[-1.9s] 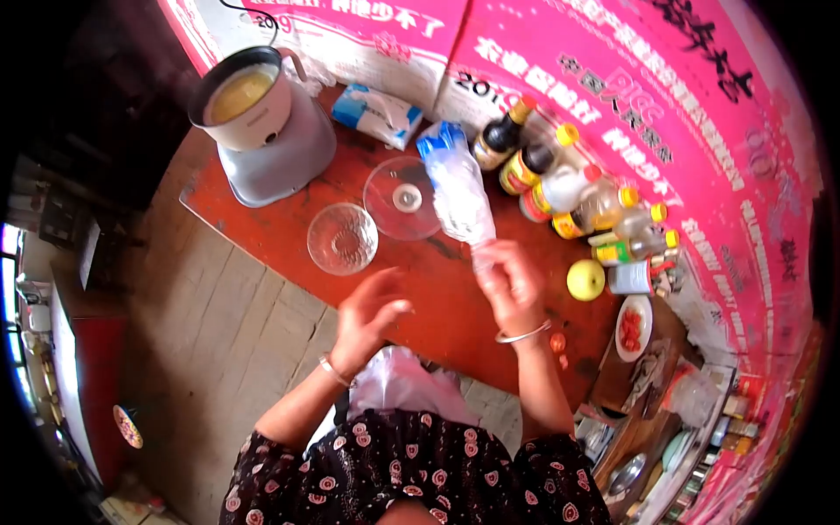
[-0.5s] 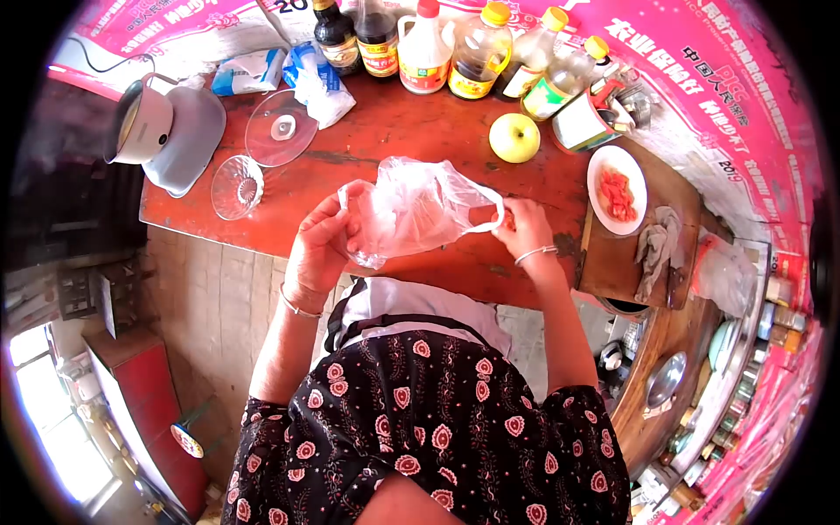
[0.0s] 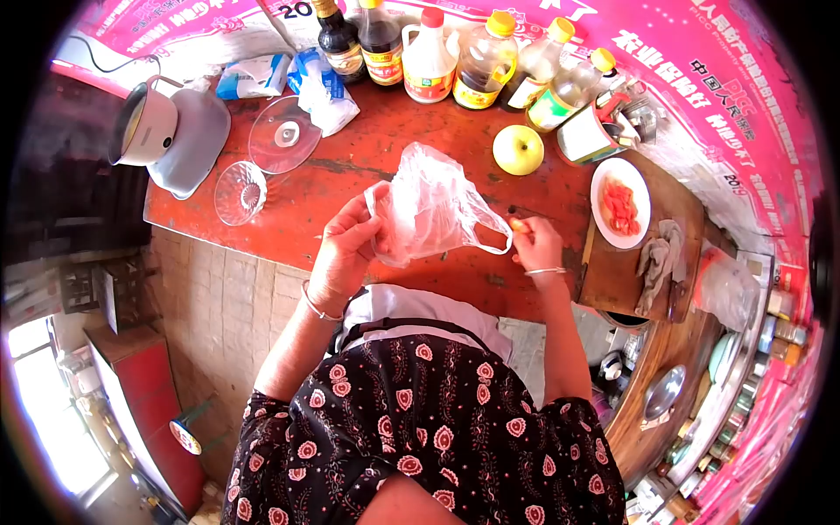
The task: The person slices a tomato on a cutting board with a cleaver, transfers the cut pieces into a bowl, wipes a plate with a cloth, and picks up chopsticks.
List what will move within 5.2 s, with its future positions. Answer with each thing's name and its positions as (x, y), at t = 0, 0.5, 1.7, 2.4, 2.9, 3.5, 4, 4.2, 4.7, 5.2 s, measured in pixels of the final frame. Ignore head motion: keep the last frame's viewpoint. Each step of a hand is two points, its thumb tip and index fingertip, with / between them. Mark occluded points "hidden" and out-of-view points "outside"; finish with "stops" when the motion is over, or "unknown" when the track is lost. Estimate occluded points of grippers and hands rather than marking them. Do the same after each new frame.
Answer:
thin translucent plastic bag: (430, 206) (418, 195) (429, 203) (400, 214) stops
small tomato scrap: (517, 224) hidden (440, 195) hidden hidden hidden hidden hidden hidden hidden
small tomato scrap: (522, 260) (522, 260) (509, 246) hidden hidden hidden hidden hidden hidden hidden
left hand: (377, 218)/(385, 189) (410, 227)/(423, 196) (382, 217)/(397, 187) (321, 239)/(334, 232) (239, 334)/(250, 326) (218, 371)/(226, 362) (147, 332)/(153, 322) (131, 314)/(135, 304) (125, 284)/(128, 275) (129, 287)/(137, 285)
right hand: (517, 231)/(522, 227) (436, 238)/(432, 222) (508, 248)/(518, 250) (470, 217)/(482, 206) (305, 288)/(305, 270) (184, 313)/(184, 311) (122, 267)/(122, 265) (115, 251)/(116, 250) (112, 231)/(113, 230) (145, 286)/(149, 286)

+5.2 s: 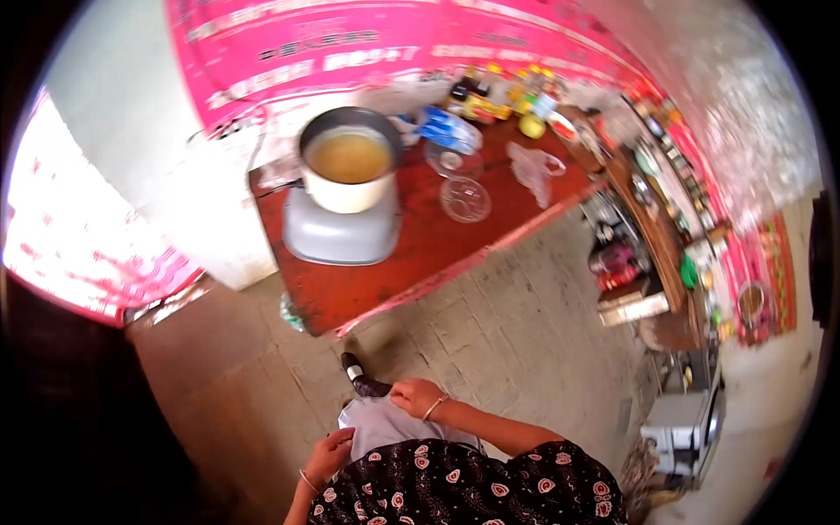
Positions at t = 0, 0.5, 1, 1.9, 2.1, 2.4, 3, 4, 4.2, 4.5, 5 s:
left hand: (350, 441)/(353, 432) (455, 415)/(454, 411) (535, 369)/(535, 368) (632, 327)/(629, 328) (646, 329)/(643, 331) (663, 320)/(660, 322) (688, 319)/(686, 321) (711, 300)/(708, 302) (713, 298)/(710, 300) (711, 298)/(708, 298) (711, 293)/(711, 291)
right hand: (389, 399)/(391, 396) (482, 422)/(477, 417) (559, 388)/(551, 387) (650, 352)/(646, 350) (663, 347)/(660, 346) (675, 336)/(672, 337) (688, 346)/(685, 348) (704, 329)/(709, 330) (706, 327)/(712, 326) stops

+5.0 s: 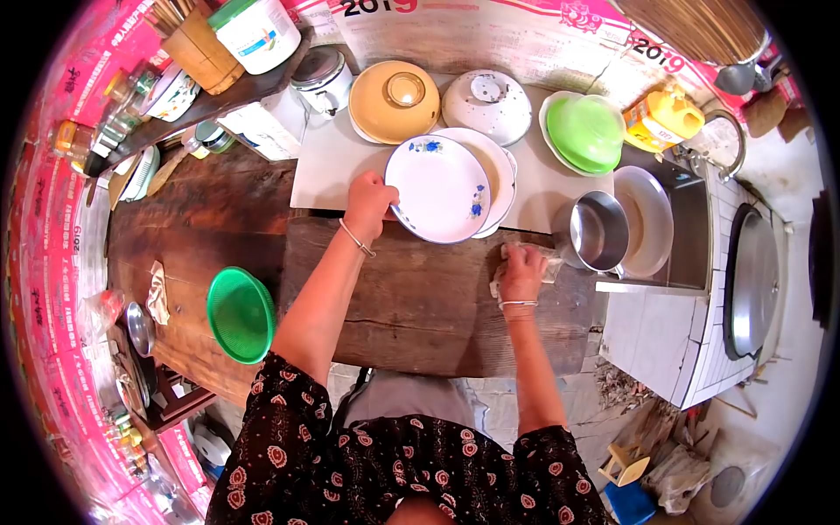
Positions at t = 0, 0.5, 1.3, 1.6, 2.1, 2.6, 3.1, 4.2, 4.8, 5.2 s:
white plate with blue flowers: (437, 189) (381, 257) (254, 457) (266, 508) (260, 513) (242, 494) (239, 488) (195, 403) (209, 404) (211, 440)
grey-beige wiping cloth: (525, 266) (391, 249) (304, 415) (256, 412) (229, 352) stops
pair of wooden chopsticks: hidden hidden hidden hidden hidden hidden hidden (166, 7) (153, 9) (95, 262)
left hand: (396, 196)/(389, 188) (337, 255)/(339, 239) (236, 468)/(239, 457) (259, 521)/(259, 511) outside/(263, 521) (242, 516)/(242, 509) (231, 503)/(235, 497) (180, 424)/(192, 411) (194, 427)/(204, 416) (206, 463)/(210, 455)
right hand: (513, 260)/(513, 245) (344, 270)/(355, 227) (291, 487)/(281, 479) (235, 480)/(233, 474) (239, 480)/(250, 473) (223, 475)/(232, 475) (227, 467)/(235, 466) (166, 18)/(191, 3) outside (62, 221)/(67, 216)

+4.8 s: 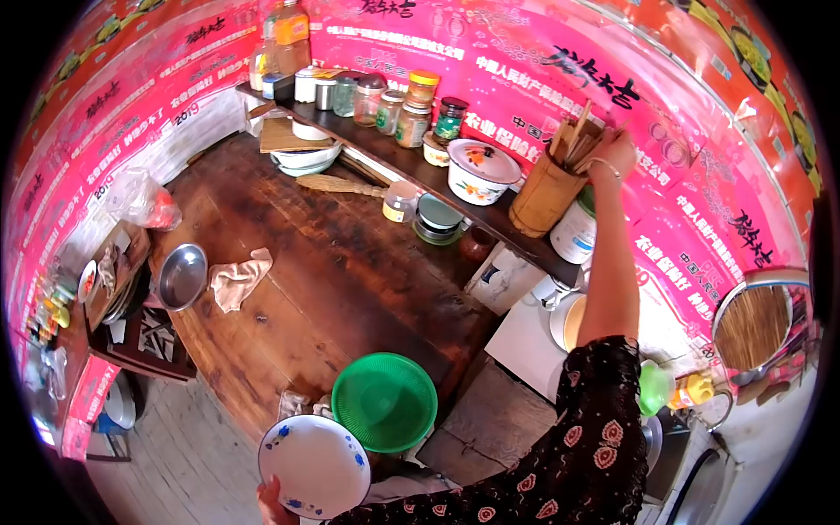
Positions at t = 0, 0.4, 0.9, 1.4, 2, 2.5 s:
white plate with blue flowers: (314, 467) (281, 500) outside outside hidden hidden
pair of wooden chopsticks: (591, 148) (415, 289) outside (179, 522) (119, 507) hidden
left hand: (271, 478)/(278, 467) (252, 515)/(262, 509) outside outside unknown
right hand: (608, 127)/(613, 135) (454, 208)/(460, 214) (232, 518)/(233, 517) (151, 497)/(163, 505) (106, 496)/(106, 496) unknown

